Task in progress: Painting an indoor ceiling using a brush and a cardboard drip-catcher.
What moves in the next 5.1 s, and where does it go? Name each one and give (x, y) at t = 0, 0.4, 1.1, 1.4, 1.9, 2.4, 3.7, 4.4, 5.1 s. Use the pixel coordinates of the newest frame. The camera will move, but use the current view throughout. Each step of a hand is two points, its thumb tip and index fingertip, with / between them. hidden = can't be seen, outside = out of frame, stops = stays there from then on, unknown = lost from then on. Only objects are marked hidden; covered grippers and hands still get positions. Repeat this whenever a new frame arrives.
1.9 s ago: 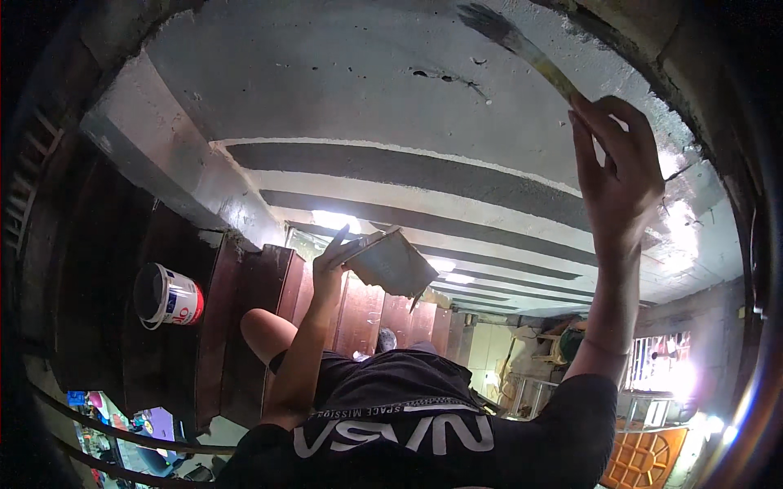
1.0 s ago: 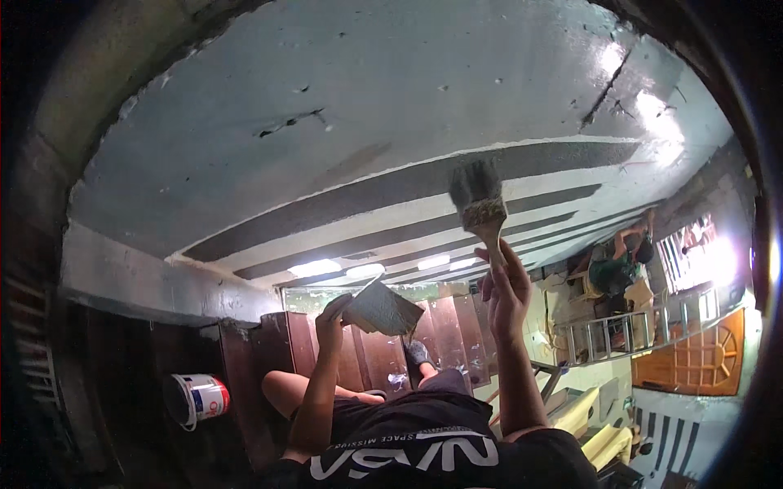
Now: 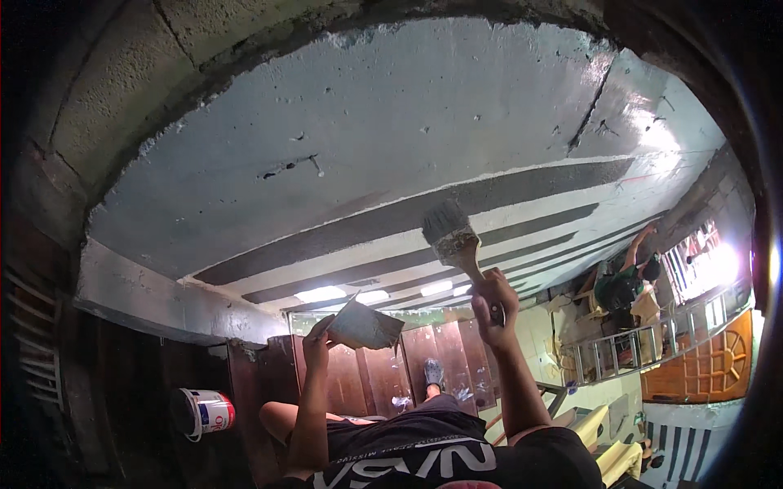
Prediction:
wooden-handled paintbrush: (458, 246) (447, 248) (456, 248) (458, 243) (507, 220) (515, 165) (507, 161) (501, 161) (508, 163)
folded paint-stained cardboard piece: (363, 325) (362, 325) (363, 311) (365, 299) (395, 308) (394, 318) (399, 327) (413, 331) (407, 335)
left hand: (326, 331)/(330, 318) (328, 337)/(329, 320) (334, 326)/(336, 308) (334, 313)/(334, 296) (359, 310)/(364, 298) (361, 318)/(365, 306) (363, 328)/(368, 318) (379, 333)/(385, 320) (374, 333)/(379, 323)
right hand: (473, 295)/(477, 294) (476, 274)/(471, 255) (481, 267)/(479, 258) (486, 262)/(485, 250) (525, 255)/(530, 240) (536, 201)/(541, 185) (527, 188)/(531, 175) (549, 188)/(540, 177) (557, 188)/(543, 179)

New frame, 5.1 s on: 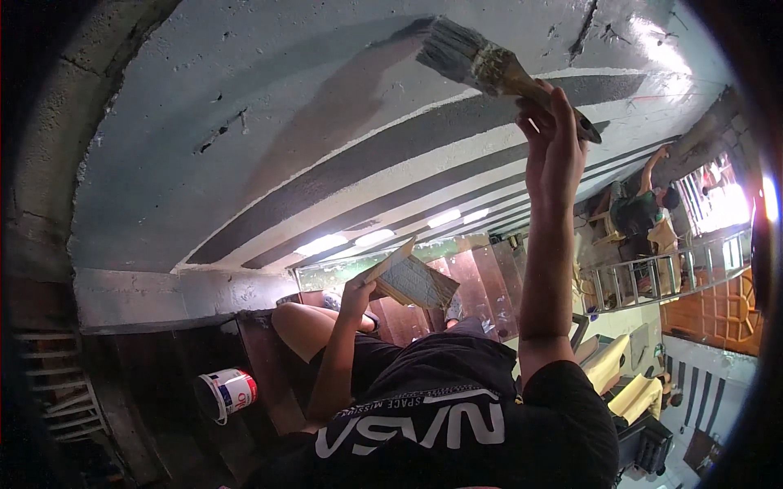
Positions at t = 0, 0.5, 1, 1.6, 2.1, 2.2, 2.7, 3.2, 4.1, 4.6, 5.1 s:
wooden-handled paintbrush: (494, 71) (487, 65) (501, 73) (479, 80) (489, 76) (489, 71) (514, 123) (491, 175) (455, 205) (440, 212) (420, 218)
folded paint-stained cardboard piece: (411, 280) (410, 281) (411, 272) (414, 259) (413, 260) (413, 261) (413, 265) (417, 268) (377, 257) (358, 264) (360, 264)
left hand: (375, 282)/(380, 271) (371, 286)/(375, 272) (371, 277)/(374, 262) (376, 250)/(385, 239) (375, 254)/(383, 242) (376, 255)/(383, 244) (374, 262)/(382, 249) (379, 266)/(387, 250) (371, 276)/(368, 261) (353, 287)/(349, 272) (353, 288)/(352, 279)
right hand: (563, 98)/(544, 88) (558, 87)/(537, 79) (568, 91)/(549, 84) (529, 93)/(522, 94) (538, 92)/(531, 90) (539, 96)/(531, 92) (561, 140)/(551, 140) (530, 182)/(522, 179) (493, 196)/(485, 197) (473, 201)/(467, 203) (456, 200)/(449, 206)

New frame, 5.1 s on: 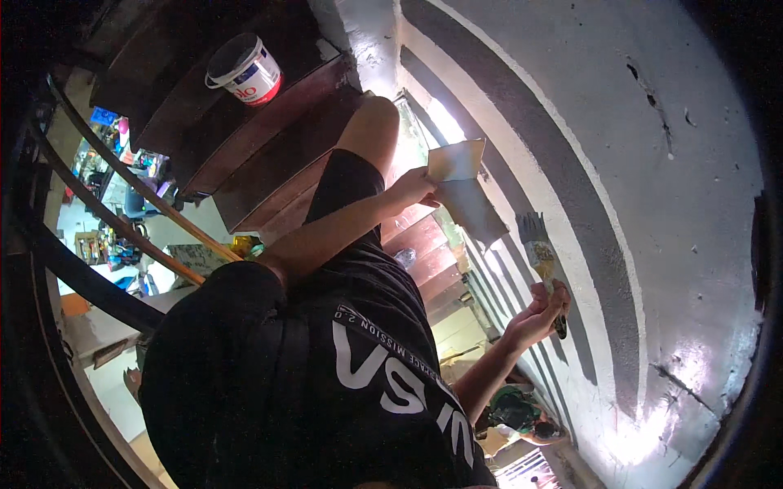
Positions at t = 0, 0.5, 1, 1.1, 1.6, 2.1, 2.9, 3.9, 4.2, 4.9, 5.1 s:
wooden-handled paintbrush: (541, 258) (542, 251) (537, 242) (532, 240) (529, 244) (529, 251) (538, 237) (522, 237) (519, 239) (522, 235) (531, 244)
folded paint-stained cardboard piece: (464, 187) (467, 178) (464, 174) (464, 176) (466, 163) (479, 178) (474, 175) (488, 184) (489, 190) (483, 175) (471, 150)
left hand: (437, 185)/(444, 180) (439, 186)/(444, 184) (438, 178)/(444, 178) (439, 178)/(446, 177) (443, 167)/(447, 169) (457, 160)/(463, 169) (448, 180)/(452, 180) (462, 191)/(471, 183) (464, 193)/(473, 184) (456, 178)/(462, 172) (437, 151)/(444, 147)
right hand: (564, 293)/(556, 285) (564, 286)/(558, 277) (556, 276)/(556, 264) (550, 272)/(551, 261) (547, 280)/(548, 268) (546, 291)/(545, 275) (555, 281)/(557, 264) (542, 266)/(542, 259) (541, 266)/(540, 260) (533, 260)/(534, 256) (550, 273)/(549, 266)

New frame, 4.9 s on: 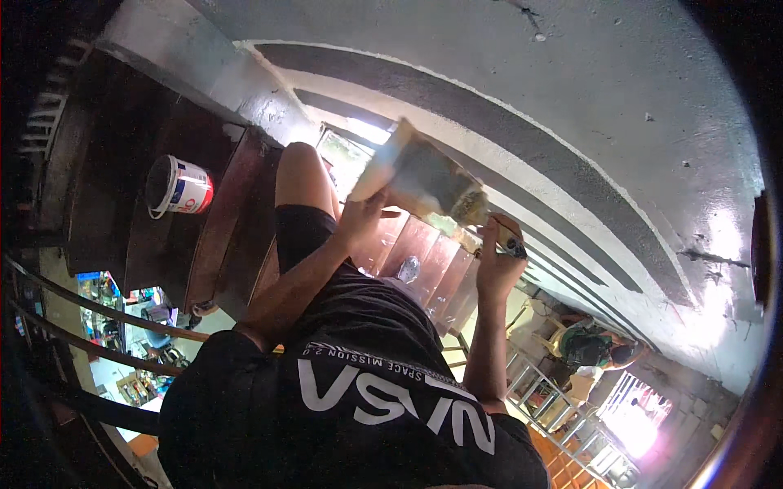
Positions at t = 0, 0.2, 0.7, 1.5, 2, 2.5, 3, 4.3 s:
wooden-handled paintbrush: (471, 207) (485, 210) (513, 219) (571, 221) (615, 201) (577, 240) (566, 244) (563, 248)
folded paint-stained cardboard piece: (410, 170) (388, 153) (380, 180) (389, 189) (394, 194) (388, 183) (395, 184) (398, 189)
left hand: (386, 187)/(391, 178) (358, 174)/(363, 166) (351, 192)/(358, 189) (364, 197)/(369, 192) (370, 198)/(374, 194) (364, 192)/(365, 187) (367, 189)/(372, 187) (373, 181)/(379, 183)
right hand: (494, 225)/(494, 219) (519, 228)/(515, 220) (546, 254)/(538, 242) (578, 280)/(586, 263) (600, 258)/(617, 249) (591, 295)/(590, 275) (577, 293)/(577, 277) (573, 294)/(573, 279)

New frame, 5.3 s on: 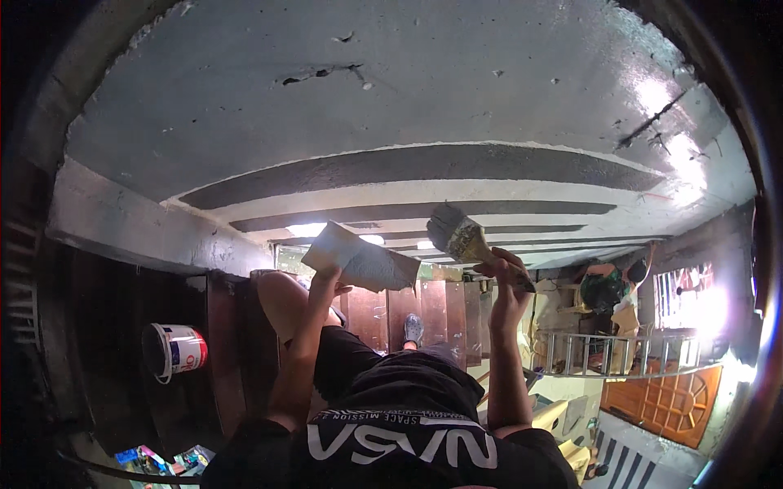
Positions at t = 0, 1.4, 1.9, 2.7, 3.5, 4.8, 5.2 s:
wooden-handled paintbrush: (466, 241) (483, 238) (483, 236) (489, 238) (450, 226) (188, 303) (132, 290)
folded paint-stained cardboard piece: (357, 259) (379, 260) (377, 261) (382, 262) (355, 263) (218, 379) (192, 412)
left hand: (337, 266)/(338, 263) (347, 269)/(365, 253) (350, 266)/(363, 254) (351, 271)/(368, 255) (341, 277)/(345, 261) (220, 399)/(214, 391) (210, 437)/(202, 433)
right hand: (505, 260)/(496, 251) (520, 258)/(512, 248) (520, 257)/(512, 247) (524, 258)/(515, 250) (496, 238)/(484, 229) (193, 283)/(196, 276) (121, 272)/(122, 263)

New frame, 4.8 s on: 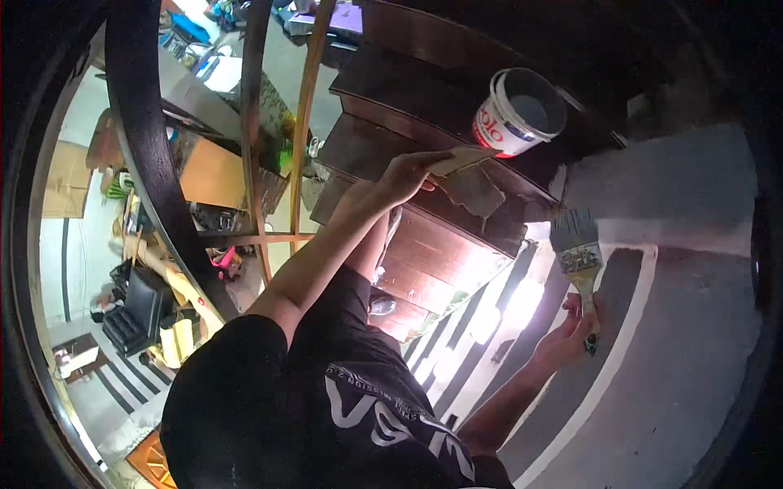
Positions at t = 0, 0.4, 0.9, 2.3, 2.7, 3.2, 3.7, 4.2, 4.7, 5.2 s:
wooden-handled paintbrush: (581, 262) (645, 220) (602, 106) (558, 102) (567, 105) (567, 127) (570, 140) (577, 149) (585, 155) (604, 139)
folded paint-stained cardboard piece: (467, 180) (432, 93) (438, 93) (437, 120) (436, 118) (454, 104) (453, 110) stops
left hand: (440, 163)/(453, 157) (385, 94)/(394, 83) (400, 97)/(409, 80) (399, 102)/(408, 100) (403, 104)/(412, 105) (426, 108)/(431, 113) stops
right hand: (596, 321)/(594, 302) (673, 276)/(674, 255) (635, 104)/(629, 109) (568, 87)/(574, 115) (595, 92)/(589, 111) (600, 147)/(589, 145) (601, 161)/(591, 159) (611, 169)/(600, 166) (619, 173)/(610, 170) (635, 165)/(624, 158)

